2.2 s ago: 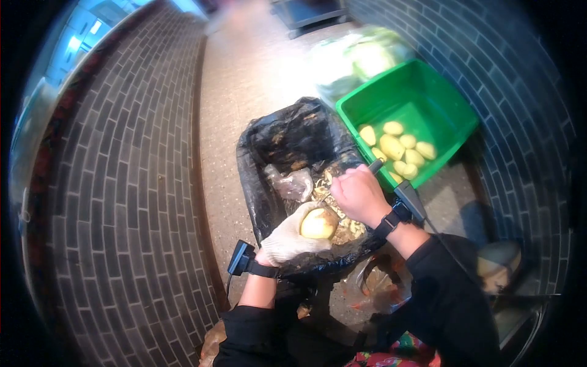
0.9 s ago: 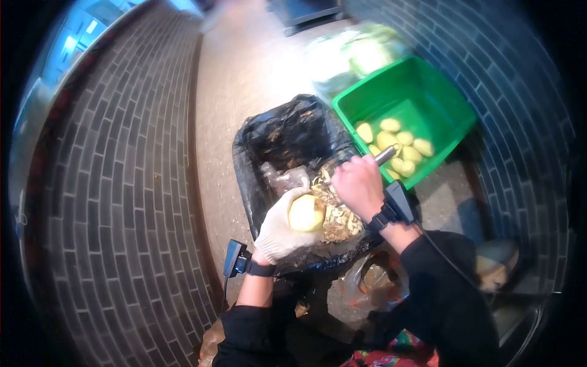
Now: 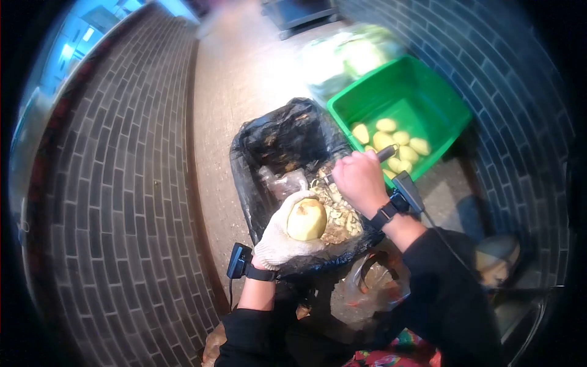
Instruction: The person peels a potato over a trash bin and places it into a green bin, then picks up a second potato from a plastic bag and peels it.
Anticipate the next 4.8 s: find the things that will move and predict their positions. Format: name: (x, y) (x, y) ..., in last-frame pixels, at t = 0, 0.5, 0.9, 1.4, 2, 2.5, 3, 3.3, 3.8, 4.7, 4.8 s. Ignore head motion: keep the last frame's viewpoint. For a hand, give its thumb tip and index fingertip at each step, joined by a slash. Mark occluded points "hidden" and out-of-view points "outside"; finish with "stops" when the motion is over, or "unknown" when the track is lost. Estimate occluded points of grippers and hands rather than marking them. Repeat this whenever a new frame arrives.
pale, mostly peeled potato: (306, 219) (304, 209) (299, 206) (299, 208) (313, 222) (292, 222) (277, 238) (302, 206) (315, 209) (304, 218) (303, 216)
metal vegetable peeler: (356, 168) (343, 177) (344, 181) (331, 186) (353, 170) (353, 171) (353, 172) (353, 173) (340, 185) (343, 179) (336, 182)
left hand: (324, 246)/(313, 196) (312, 223)/(300, 185) (308, 220)/(295, 183) (308, 223)/(295, 185) (316, 236)/(313, 199) (302, 266)/(294, 241) (292, 269)/(281, 245) (321, 234)/(298, 193) (331, 221)/(311, 189) (314, 225)/(296, 188) (315, 226)/(298, 192)
right hand: (336, 163)/(344, 177) (330, 162)/(336, 184) (325, 169)/(335, 183) (317, 179)/(324, 184) (325, 174)/(336, 182) (370, 143)/(365, 132) (356, 150)/(354, 140) (340, 163)/(338, 159) (327, 174)/(340, 183) (323, 167)/(334, 180) (317, 178)/(328, 188)

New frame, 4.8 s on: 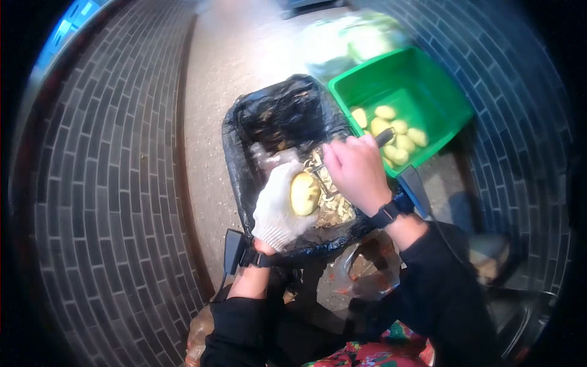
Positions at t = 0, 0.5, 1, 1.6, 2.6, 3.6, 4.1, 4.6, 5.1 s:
pale, mostly peeled potato: (305, 194) (314, 202) (304, 196) (318, 210) (302, 188) (270, 169) (333, 163) hidden hidden
metal vegetable peeler: (345, 159) (342, 169) (346, 160) (356, 154) (344, 160) (350, 172) (420, 121) (487, 118) (481, 129)
left hand: (316, 205)/(301, 167) (323, 215)/(312, 180) (313, 214)/(302, 175) (326, 229)/(318, 187) (323, 213)/(308, 163) (295, 180)/(265, 148) (347, 181)/(330, 145) (404, 157)/(404, 146) (404, 193)/(404, 185)
right hand: (325, 152)/(336, 165) (317, 170)/(328, 178) (320, 159)/(329, 170) (330, 155)/(337, 162) (322, 148)/(331, 162) (339, 164)/(344, 173) (428, 107)/(421, 113) (495, 111)/(487, 111) (490, 112)/(479, 114)

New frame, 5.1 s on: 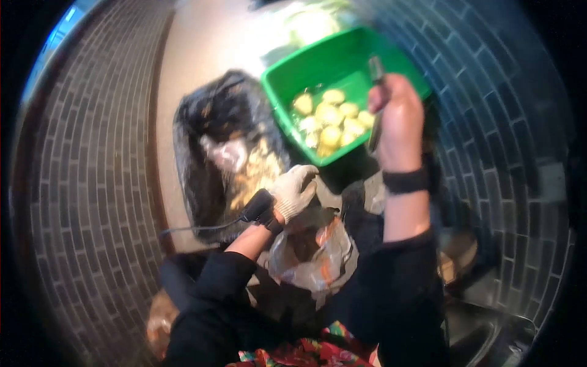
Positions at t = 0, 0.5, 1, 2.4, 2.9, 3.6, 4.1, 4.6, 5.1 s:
metal vegetable peeler: (378, 99) (349, 136) (345, 141) (336, 153) (311, 154) (226, 157) (210, 150) (202, 158) (242, 144)
large brown-skinned potato: hidden hidden hidden hidden (303, 261) (192, 175) (187, 176) (196, 175) (176, 182)
left hand: (313, 181)/(315, 172) (313, 260)/(306, 253) (292, 251)/(285, 246) (314, 253)/(305, 245) (303, 264)/(313, 255) (167, 156)/(202, 154) (170, 156)/(192, 155) (174, 154)/(197, 152) (150, 162)/(181, 158)
right hand: (392, 75)/(373, 80) (353, 112)/(335, 122) (347, 117)/(334, 127) (339, 128)/(333, 134) (312, 131)/(311, 151) (215, 141)/(224, 166) (194, 144)/(208, 160) (184, 154)/(197, 168) (219, 135)/(233, 152)

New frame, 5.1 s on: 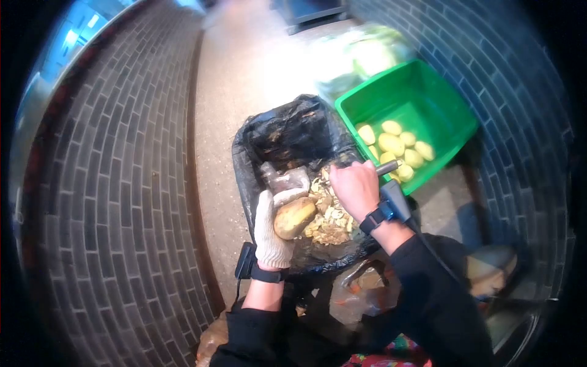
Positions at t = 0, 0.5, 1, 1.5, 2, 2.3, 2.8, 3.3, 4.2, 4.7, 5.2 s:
metal vegetable peeler: (358, 177) (322, 193) (343, 178) (317, 193) (322, 188) (319, 196) (339, 179) (316, 194) (317, 188) (326, 190) (336, 183)
large brown-skinned potato: (294, 217) (296, 206) (293, 215) (288, 207) (283, 206) (292, 206) (283, 206) (284, 206) (280, 206) (278, 204) (284, 203)
left hand: (257, 192)/(296, 189) (272, 190)/(290, 183) (261, 194)/(293, 189) (258, 189)/(287, 181) (258, 187)/(282, 182) (265, 192)/(289, 184) (255, 188)/(282, 182) (261, 188)/(285, 183) (253, 189)/(279, 181) (250, 187)/(276, 181) (258, 184)/(281, 179)
right hand: (333, 166)/(344, 184) (302, 186)/(312, 204) (318, 168)/(328, 185) (297, 183)/(307, 197) (304, 178)/(317, 195) (297, 191)/(306, 205) (317, 167)/(325, 185) (295, 190)/(304, 203) (305, 166)/(310, 192) (309, 173)/(320, 193) (303, 178)/(326, 193)

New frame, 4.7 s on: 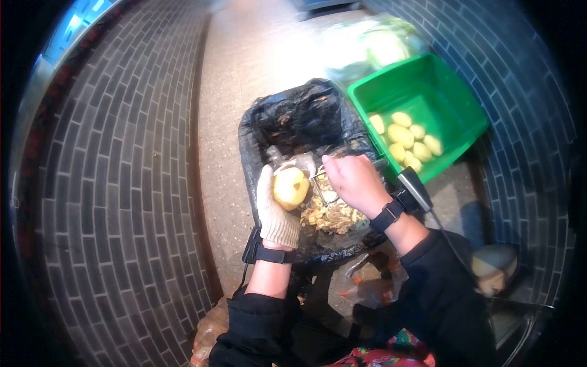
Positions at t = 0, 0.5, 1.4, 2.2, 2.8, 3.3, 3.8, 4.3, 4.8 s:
metal vegetable peeler: (341, 175) (352, 168) (348, 168) (336, 177) (332, 181) (340, 173) (356, 162) (343, 175) (356, 161)
large brown-skinned potato: (290, 187) (296, 187) (309, 196) (302, 188) (296, 193) (298, 188) (295, 191) (312, 190) (305, 184)
left hand: (261, 168)/(288, 164) (270, 165)/(294, 161) (292, 174)/(308, 168) (280, 171)/(292, 162) (273, 171)/(291, 168) (271, 170)/(294, 167) (268, 172)/(293, 168) (296, 172)/(304, 167) (284, 168)/(303, 166)
right hand: (325, 155)/(334, 179) (319, 161)/(341, 178) (326, 158)/(336, 180) (314, 167)/(321, 187) (313, 172)/(320, 192) (318, 164)/(326, 184) (336, 149)/(342, 171) (323, 163)/(330, 186) (336, 148)/(344, 172)

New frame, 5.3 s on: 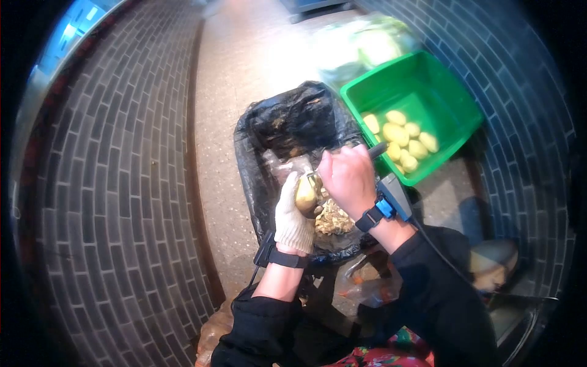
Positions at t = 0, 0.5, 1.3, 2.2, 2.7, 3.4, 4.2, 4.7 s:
metal vegetable peeler: (343, 165) (332, 172) (357, 160) (349, 167) (333, 185) (360, 159) (333, 177) (334, 173)
large brown-skinned potato: (307, 192) (299, 188) (302, 193) (300, 189) (302, 195) (297, 198) (291, 192) (288, 191)
left hand: (292, 173)/(305, 170) (276, 170)/(300, 165) (272, 172)/(298, 167) (278, 168)/(300, 166) (268, 176)/(301, 170) (261, 173)/(295, 167) (262, 171)/(291, 166) (263, 170)/(285, 167)
right hand: (324, 154)/(330, 173) (319, 148)/(327, 174) (333, 150)/(344, 171) (327, 153)/(336, 177) (310, 177)/(320, 196) (335, 146)/(346, 167) (316, 155)/(330, 185) (322, 153)/(330, 164)

